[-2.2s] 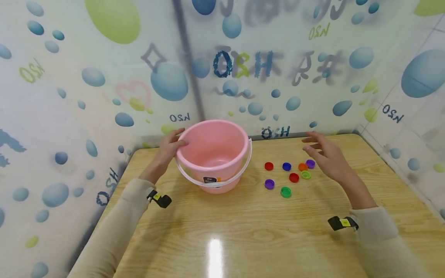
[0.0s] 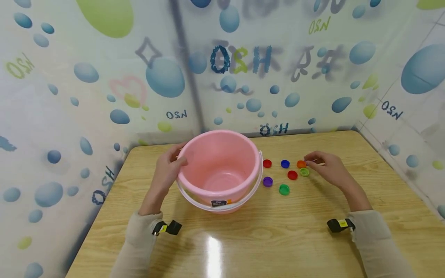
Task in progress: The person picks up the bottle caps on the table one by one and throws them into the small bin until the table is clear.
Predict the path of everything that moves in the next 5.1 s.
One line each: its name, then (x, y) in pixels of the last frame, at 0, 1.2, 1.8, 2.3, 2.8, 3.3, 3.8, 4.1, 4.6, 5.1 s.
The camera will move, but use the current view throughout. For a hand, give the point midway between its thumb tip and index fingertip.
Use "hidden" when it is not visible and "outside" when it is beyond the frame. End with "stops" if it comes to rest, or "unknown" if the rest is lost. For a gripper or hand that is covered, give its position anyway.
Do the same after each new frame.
lime green bottle cap: (304, 172) (304, 172) (303, 173) (303, 172) (305, 171) (305, 167) (305, 164) (304, 162) (302, 160) (302, 159)
right hand: (302, 161) (299, 173) (299, 176) (300, 173) (300, 171) (300, 169) (300, 166) (299, 164) (297, 162) (296, 161)

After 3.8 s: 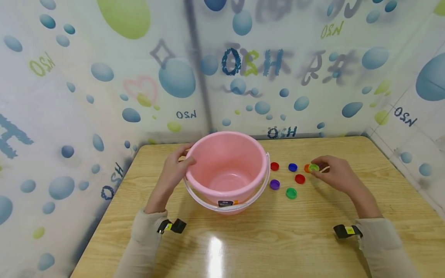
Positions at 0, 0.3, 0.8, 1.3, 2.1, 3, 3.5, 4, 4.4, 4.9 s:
lime green bottle cap: (314, 168) (313, 166) (312, 164) (312, 162) (306, 162) (303, 157) (297, 153) (290, 148) (282, 147) (274, 144)
right hand: (308, 169) (307, 168) (306, 165) (305, 164) (299, 164) (297, 159) (290, 155) (283, 151) (276, 149) (268, 146)

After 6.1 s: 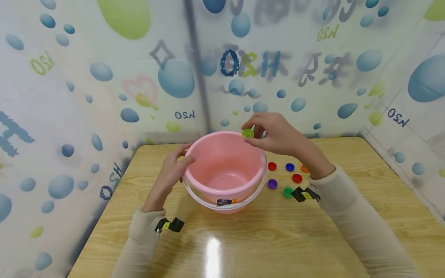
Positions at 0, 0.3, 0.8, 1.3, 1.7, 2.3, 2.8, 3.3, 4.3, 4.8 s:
lime green bottle cap: (248, 134) (242, 132) (231, 133) (225, 135) (224, 136) (224, 137) (223, 136) (222, 138) (224, 187) (224, 187)
right hand: (241, 137) (234, 135) (224, 137) (218, 139) (217, 139) (217, 140) (217, 141) (216, 142) (237, 151) (270, 163)

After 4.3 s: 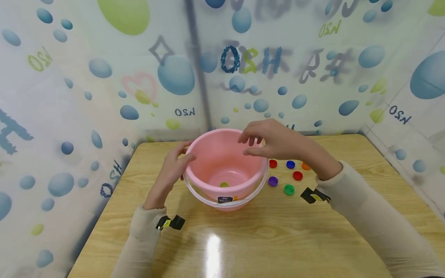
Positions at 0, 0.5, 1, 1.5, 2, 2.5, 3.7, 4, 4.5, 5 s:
right hand: (238, 149) (271, 161) (286, 173) (288, 174) (289, 176) (292, 177) (286, 181) (284, 185) (282, 189) (281, 192)

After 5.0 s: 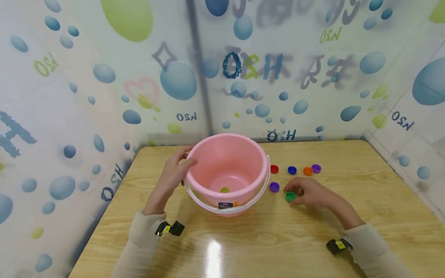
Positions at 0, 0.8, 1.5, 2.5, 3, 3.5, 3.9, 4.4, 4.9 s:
dark green bottle cap: (291, 197) (290, 197) (291, 197) (290, 195) (292, 190) (294, 186) (295, 182) (296, 180) (296, 177)
right hand: (282, 197) (283, 199) (285, 198) (285, 196) (286, 191) (289, 186) (290, 184) (291, 182) (290, 177)

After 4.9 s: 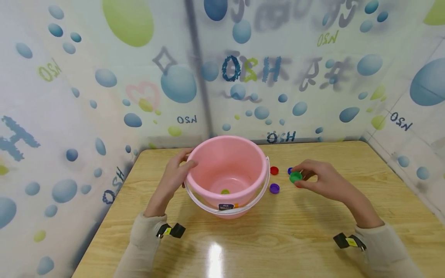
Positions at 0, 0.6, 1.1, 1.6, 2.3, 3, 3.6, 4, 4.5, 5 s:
dark green bottle cap: (296, 178) (292, 169) (290, 162) (286, 157) (280, 149) (264, 144) (239, 143) (225, 146) (218, 148) (216, 150)
right hand: (290, 178) (286, 172) (285, 165) (280, 160) (273, 151) (257, 146) (233, 146) (218, 148) (211, 151) (209, 152)

